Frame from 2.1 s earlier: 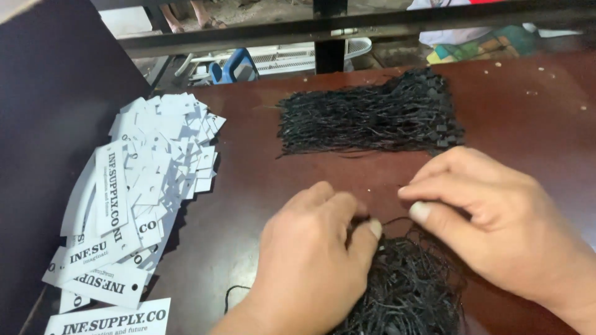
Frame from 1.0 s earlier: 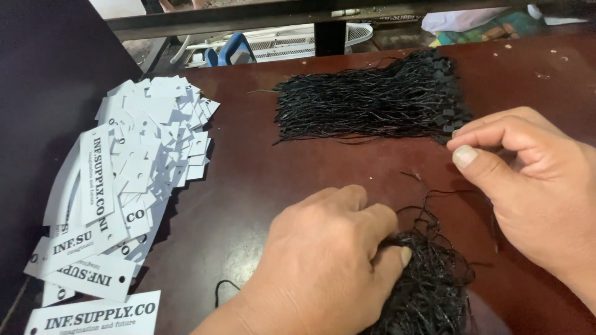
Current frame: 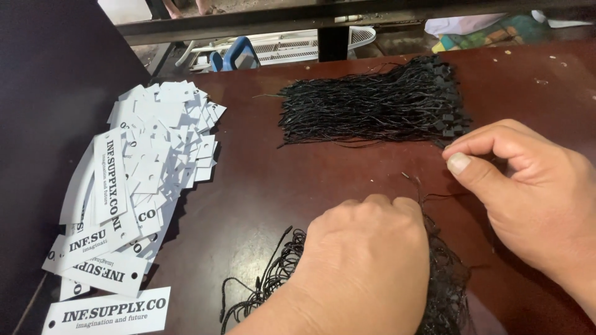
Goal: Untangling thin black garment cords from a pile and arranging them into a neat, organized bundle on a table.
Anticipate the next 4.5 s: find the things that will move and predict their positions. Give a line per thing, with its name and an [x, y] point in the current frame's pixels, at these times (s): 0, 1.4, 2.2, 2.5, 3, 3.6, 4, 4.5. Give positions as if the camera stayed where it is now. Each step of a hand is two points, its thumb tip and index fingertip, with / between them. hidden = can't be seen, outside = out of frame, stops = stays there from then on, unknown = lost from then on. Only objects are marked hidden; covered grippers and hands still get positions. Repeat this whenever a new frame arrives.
thin black garment cord: [461, 186] [413, 192] [468, 189] [481, 182] [488, 175] [473, 171] [423, 137] [389, 108]
left hand: [400, 269]/[397, 241] [428, 201]/[423, 164] [427, 244]/[427, 258] [452, 241]/[425, 264] [378, 197]/[392, 237] [459, 220]/[456, 201] [328, 157]/[328, 173] [285, 130]/[293, 139]
right hand: [455, 156]/[449, 161] [417, 221]/[420, 184] [489, 152]/[488, 144] [510, 129]/[505, 122] [553, 116]/[541, 104] [486, 159]/[494, 137] [533, 127]/[534, 113] [499, 90]/[496, 89]

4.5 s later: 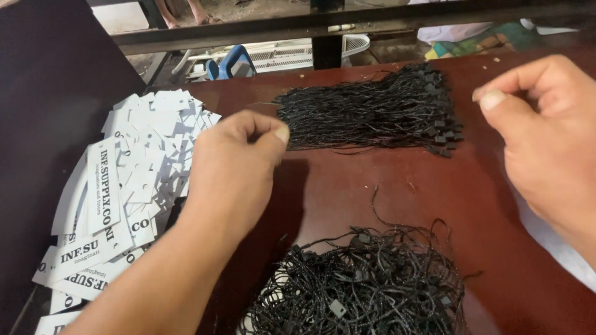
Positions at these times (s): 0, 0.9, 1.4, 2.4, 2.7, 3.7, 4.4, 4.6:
thin black garment cord: [382, 114] [371, 96] [370, 101] hidden hidden hidden hidden hidden
thin black garment cord: hidden hidden hidden hidden hidden [392, 227] [390, 227] [406, 220]
left hand: [280, 136]/[287, 145] [287, 107]/[285, 116] [286, 117]/[290, 124] [387, 242]/[356, 250] [369, 237]/[363, 242] [384, 230]/[372, 223] [372, 232]/[394, 198] [400, 235]/[390, 208]
right hand: [490, 95]/[487, 94] [456, 82]/[456, 84] [451, 88]/[447, 87] [409, 218]/[404, 205] [414, 196]/[408, 186] [399, 233]/[403, 216] [400, 231]/[394, 218] [422, 211]/[415, 206]

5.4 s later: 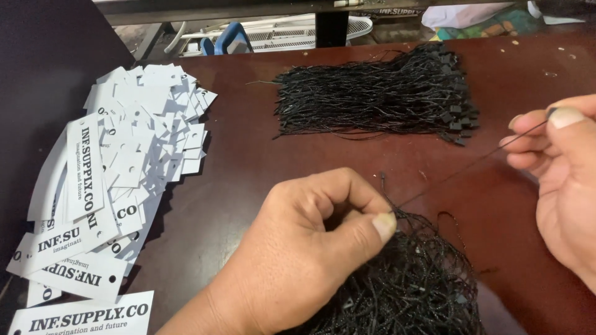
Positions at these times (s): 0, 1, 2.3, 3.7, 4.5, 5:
thin black garment cord: [468, 166] [436, 210] [412, 168] [369, 74] [453, 87] [379, 94]
left hand: [392, 219]/[384, 234] [470, 240]/[442, 158] [359, 138]/[343, 188] [245, 21]/[239, 37] outside/[295, 45] [260, 73]/[247, 107]
right hand: [559, 121]/[546, 118] [450, 199]/[468, 173] [461, 202]/[437, 221] [506, 99]/[486, 104] [483, 203]/[439, 46] [500, 105]/[463, 123]

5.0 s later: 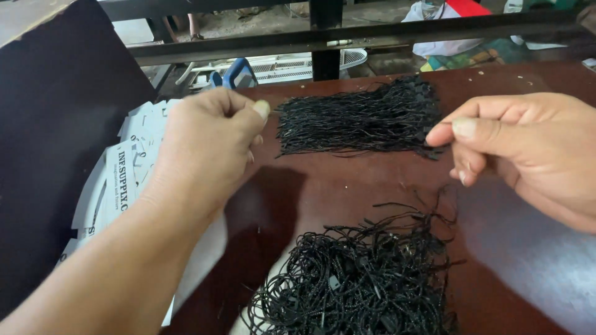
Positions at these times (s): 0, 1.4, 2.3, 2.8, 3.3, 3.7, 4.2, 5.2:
left hand: [266, 104]/[256, 130] [264, 125]/[272, 122] [423, 275]/[374, 239] [369, 220]/[354, 228] [364, 214]/[354, 222] [358, 212]/[356, 216] [362, 212]/[364, 208] [373, 207]/[371, 221]
right hand: [456, 124]/[430, 139] [467, 101]/[463, 87] [420, 200]/[410, 191] [411, 215]/[418, 225] [399, 228]/[395, 219] [404, 211]/[391, 197] [380, 220]/[388, 222] [382, 208]/[376, 206]

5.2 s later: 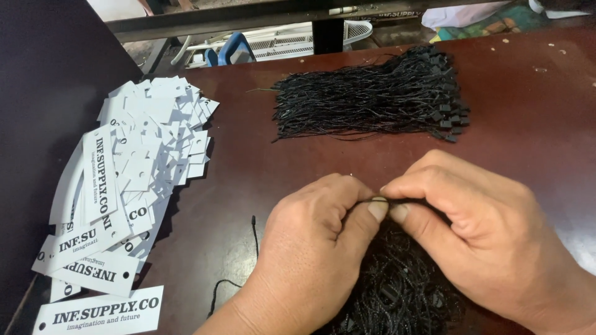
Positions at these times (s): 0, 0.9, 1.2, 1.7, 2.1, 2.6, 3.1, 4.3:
thin black garment cord: [386, 200] [386, 208] [382, 213] [404, 191] [396, 202] [438, 171] [440, 162] [430, 153]
left hand: [379, 203]/[376, 218] [383, 210]/[379, 221] [376, 213]/[375, 220] [366, 207]/[359, 229] [406, 214]/[389, 162] [400, 217]/[397, 236] [356, 207]/[316, 238] [339, 164]/[323, 191]
right hand: [390, 204]/[383, 202] [393, 212]/[395, 202] [388, 217]/[393, 223] [453, 148]/[436, 156] [407, 215]/[399, 199] [490, 146]/[481, 140] [542, 111]/[521, 112] [505, 118]/[495, 114]

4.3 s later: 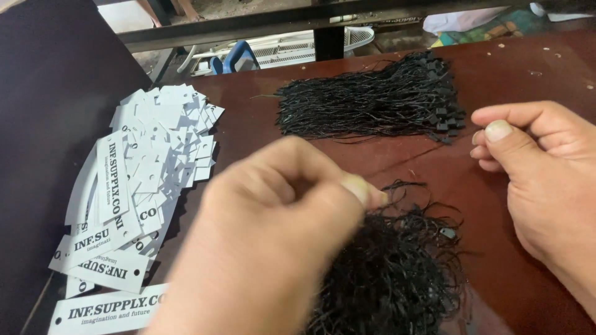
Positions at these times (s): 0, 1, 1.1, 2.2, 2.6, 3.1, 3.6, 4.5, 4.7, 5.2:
thin black garment cord: [424, 154] [379, 127] [377, 116] [334, 34] [355, 62] [361, 58] [341, 47] [368, 69] [367, 73] [363, 75]
left hand: [336, 163]/[321, 188] [272, 133]/[273, 150] [272, 121]/[271, 140] [285, 50]/[260, 65] [275, 78]/[270, 93] [302, 69]/[296, 83] [284, 75]/[280, 88] [284, 92]/[281, 108] [283, 94]/[282, 107] [282, 92]/[282, 101]
right hand: [498, 120]/[489, 116] [487, 108]/[491, 104] [487, 99]/[483, 102] [368, 43]/[377, 71] [438, 40]/[447, 61] [419, 51]/[438, 55] [408, 47]/[405, 58] [448, 48]/[453, 46] [447, 55]/[451, 51] [437, 59]/[440, 56]

